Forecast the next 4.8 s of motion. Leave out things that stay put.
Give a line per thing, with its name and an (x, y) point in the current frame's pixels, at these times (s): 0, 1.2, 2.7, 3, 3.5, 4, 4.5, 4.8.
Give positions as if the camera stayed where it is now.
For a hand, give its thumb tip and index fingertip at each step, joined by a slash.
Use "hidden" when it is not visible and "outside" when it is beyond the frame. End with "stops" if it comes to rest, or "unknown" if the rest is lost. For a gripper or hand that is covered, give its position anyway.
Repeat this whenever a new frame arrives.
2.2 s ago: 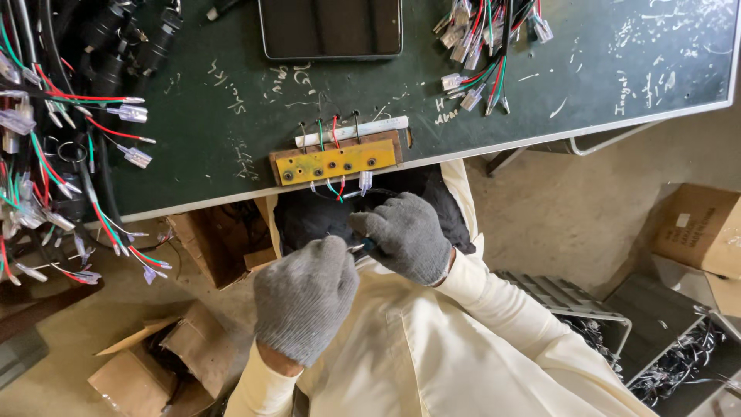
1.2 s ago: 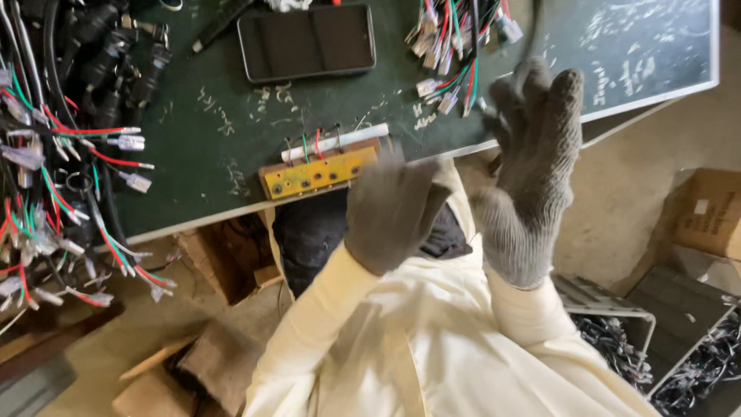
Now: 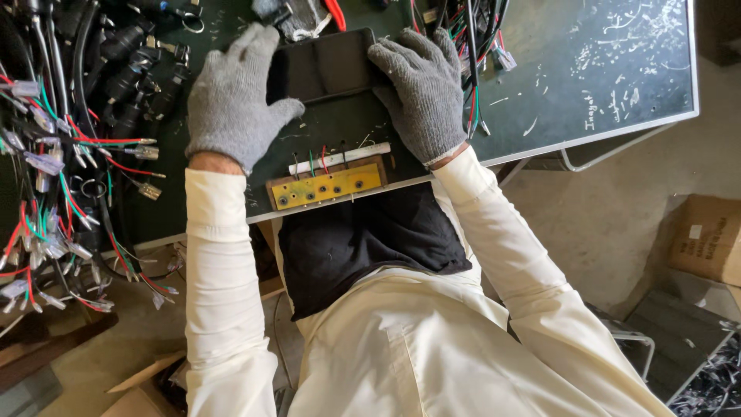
black smartphone: (321, 67) (327, 86) (327, 103) (328, 103) (328, 105) (332, 102) (326, 103) (327, 97)
left hand: (296, 111)/(268, 32) (305, 124)/(278, 44) (303, 132)/(272, 54) (301, 137)/(271, 64) (296, 142)/(268, 80) (302, 147)/(278, 78) (311, 142)/(265, 74) (309, 136)/(272, 73)
right hand: (379, 87)/(374, 50) (385, 102)/(387, 84) (369, 120)/(371, 51) (371, 127)/(372, 61) (374, 132)/(373, 66) (376, 129)/(378, 58) (377, 129)/(375, 67) (375, 122)/(373, 64)

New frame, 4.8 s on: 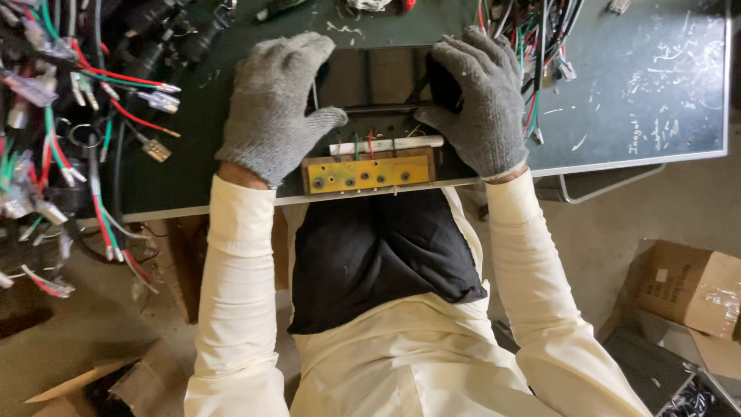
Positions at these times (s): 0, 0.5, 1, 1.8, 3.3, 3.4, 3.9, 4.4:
ignition switch with keys and wires: hidden hidden hidden (470, 253) (434, 256) (435, 258) (427, 262) (432, 256)
left hand: (348, 120)/(327, 38) (341, 95)/(317, 29) outside (352, 254)/(341, 227) (394, 262)/(395, 247) (398, 268)/(398, 254) (374, 252)/(375, 240) (395, 259)/(397, 245)
right hand: (421, 117)/(439, 49) (424, 108)/(444, 40) (489, 125)/(520, 84) (539, 228)/(486, 263) (428, 256)/(414, 255) (426, 271)/(411, 269) (429, 276)/(415, 275) (399, 261)/(397, 244)

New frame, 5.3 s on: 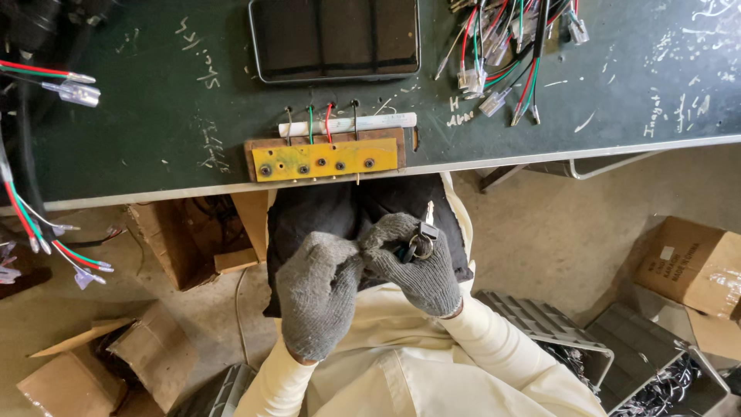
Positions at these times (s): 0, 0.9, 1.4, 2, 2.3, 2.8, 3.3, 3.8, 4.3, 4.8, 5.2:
ignition switch with keys and wires: (401, 248) (403, 248) (402, 245) (399, 246) (392, 232) (385, 209) (387, 204) (386, 207) (383, 208) (381, 208) (391, 219)
left hand: (356, 255)/(354, 250) (355, 255)/(351, 251) (354, 253)/(348, 247) (351, 251)/(348, 249) (334, 238)/(331, 228) (332, 223)/(329, 219) (333, 200)/(323, 205) (326, 192)/(318, 200) (315, 193)/(308, 203) (300, 200)/(293, 210) (300, 185)/(292, 196)
right hand: (369, 254)/(372, 246) (370, 255)/(374, 245) (370, 251)/(375, 241) (362, 252)/(365, 243) (378, 231)/(370, 222) (362, 195)/(360, 196) (360, 197)/(360, 192) (357, 212)/(356, 196) (354, 211)/(350, 199) (356, 210)/(354, 199) (373, 218)/(370, 220)

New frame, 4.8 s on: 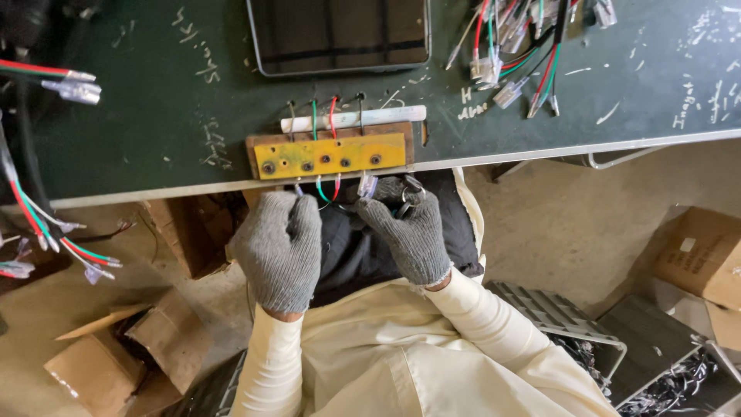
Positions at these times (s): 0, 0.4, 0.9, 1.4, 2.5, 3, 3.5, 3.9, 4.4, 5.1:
ignition switch with keys and wires: (388, 203) (398, 215) (377, 256) (361, 272) (354, 287) (368, 258) (377, 292) (537, 330) hidden hidden
left hand: (305, 196)/(298, 207) (304, 180)/(296, 192) (392, 284)/(373, 275) (372, 285)/(346, 307) (312, 291)/(297, 273) (344, 286)/(334, 274) (387, 357)/(369, 297) (441, 299)/(443, 266) (525, 175)/(536, 93) outside
right hand: (363, 205)/(361, 193) (380, 213)/(377, 216) (357, 286)/(348, 250) (356, 296)/(353, 288) (330, 296)/(327, 278) (353, 258)/(342, 242) (364, 323)/(364, 313) (612, 363)/(526, 332) (530, 214)/(586, 148) (460, 159)/(475, 128)

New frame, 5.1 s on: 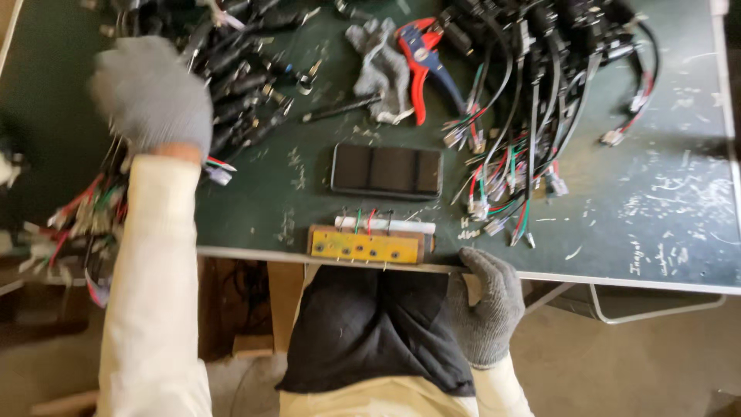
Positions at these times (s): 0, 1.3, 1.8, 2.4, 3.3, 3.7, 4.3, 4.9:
ignition switch with keys and wires: hidden (416, 333) (411, 340) (412, 338) (404, 325) (399, 316) (399, 302) (400, 302)
left hand: (170, 66)/(149, 81) (362, 322)/(351, 307) (367, 347)/(368, 342) (368, 340)/(372, 322) (358, 325)/(358, 320) (360, 320)/(355, 319) (354, 298)/(346, 301) (365, 291)/(355, 287)
right hand: (459, 276)/(469, 253) (407, 344)/(398, 334) (385, 343)/(384, 333) (379, 347)/(384, 324) (389, 317)/(386, 314) (386, 298)/(379, 306) (385, 284)/(379, 288) (383, 290)/(381, 286)

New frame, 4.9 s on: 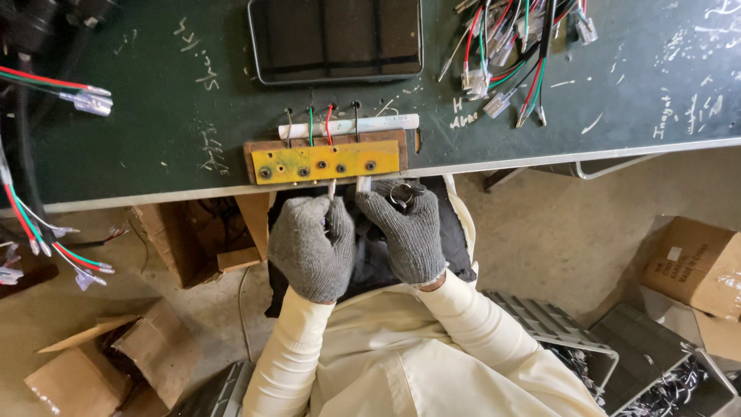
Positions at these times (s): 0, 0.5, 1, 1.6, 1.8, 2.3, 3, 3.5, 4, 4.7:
ignition switch with keys and wires: (384, 206) (385, 206) (384, 205) (383, 207) (384, 208) (384, 206) (391, 213) (396, 230) (379, 257) (373, 262)
left hand: (340, 201)/(327, 199) (337, 187)/(328, 194) (319, 200)/(312, 204) (316, 190)/(308, 192) (321, 191)/(307, 195) (319, 219)/(322, 208) (304, 187)/(292, 201) (300, 191)/(289, 197) (396, 282)/(369, 265) (383, 295)/(371, 275)
right hand: (361, 195)/(359, 190) (363, 193)/(359, 195) (363, 195)/(357, 197) (362, 197)/(357, 200) (362, 197)/(356, 198) (364, 196)/(357, 198) (387, 197)/(374, 198) (379, 225)/(367, 226) (349, 278)/(339, 217) (360, 301)/(346, 273)

